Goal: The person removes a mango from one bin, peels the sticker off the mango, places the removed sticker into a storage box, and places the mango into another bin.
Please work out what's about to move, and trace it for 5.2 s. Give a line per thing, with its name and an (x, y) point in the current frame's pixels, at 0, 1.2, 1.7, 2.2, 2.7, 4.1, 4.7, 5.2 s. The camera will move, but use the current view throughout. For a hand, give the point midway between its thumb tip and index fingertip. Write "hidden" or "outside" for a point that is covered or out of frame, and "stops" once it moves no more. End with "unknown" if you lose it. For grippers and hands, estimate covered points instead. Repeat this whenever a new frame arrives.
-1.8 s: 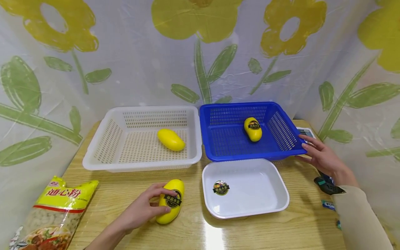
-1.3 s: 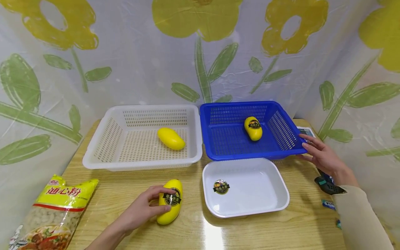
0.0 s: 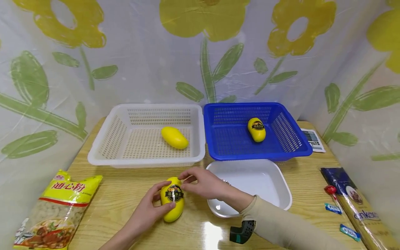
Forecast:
round black and gold sticker: (174, 194) (175, 192) (175, 192) (174, 191) (174, 192) (246, 183) (241, 182) (239, 183)
right hand: (175, 182) (175, 185) (171, 186) (170, 187) (167, 187) (237, 181) (233, 180) (232, 181)

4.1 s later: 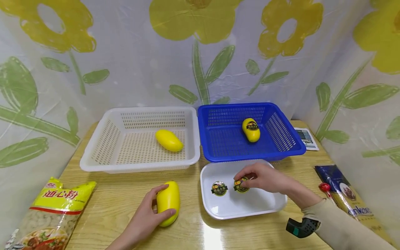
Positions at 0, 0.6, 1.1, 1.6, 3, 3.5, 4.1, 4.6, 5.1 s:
left hand: (169, 195) (168, 196) (169, 197) (168, 198) (169, 197) (167, 194) (161, 192) (129, 178) (81, 151)
right hand: (232, 182) (229, 182) (228, 183) (228, 185) (228, 183) (218, 180) (183, 179) (169, 188) (159, 187)

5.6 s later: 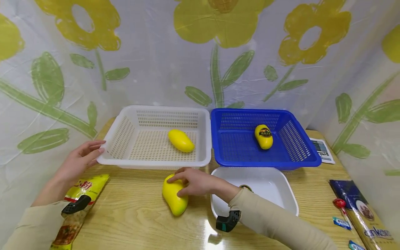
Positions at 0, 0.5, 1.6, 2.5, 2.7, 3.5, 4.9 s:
yellow mango: (175, 194) (175, 193) (180, 192) (199, 191) (202, 174) (171, 136) (158, 148)
right hand: (169, 186) (164, 187) (170, 187) (193, 184) (197, 167) (164, 128) (152, 140)

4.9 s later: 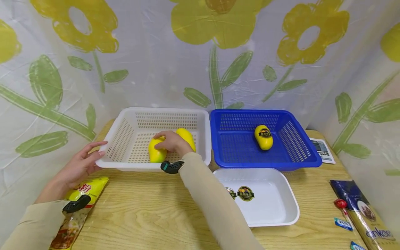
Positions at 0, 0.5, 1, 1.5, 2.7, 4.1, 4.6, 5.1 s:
left hand: (103, 147) (103, 148) (103, 148) (104, 148) (104, 145) (237, 137) (246, 130) (253, 123)
right hand: (151, 141) (178, 134) (253, 159) (310, 159) (307, 154) stops

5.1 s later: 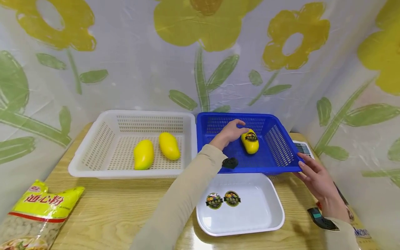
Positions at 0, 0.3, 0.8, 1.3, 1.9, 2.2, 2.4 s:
yellow mango: (250, 141) (250, 141) (250, 142) (251, 143) (242, 143) (247, 138) (249, 136)
left hand: (240, 127) (241, 129) (247, 133) (250, 138) (242, 138) (246, 132) (247, 130)

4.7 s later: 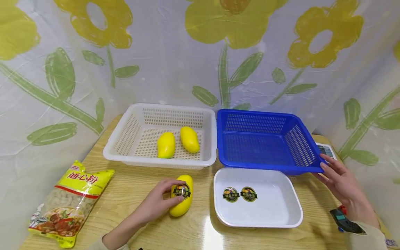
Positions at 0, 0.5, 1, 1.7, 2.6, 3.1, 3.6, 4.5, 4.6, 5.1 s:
right hand: (313, 160) (313, 160) (313, 160) (252, 155) (185, 182) (182, 183) (180, 183) (181, 189) stops

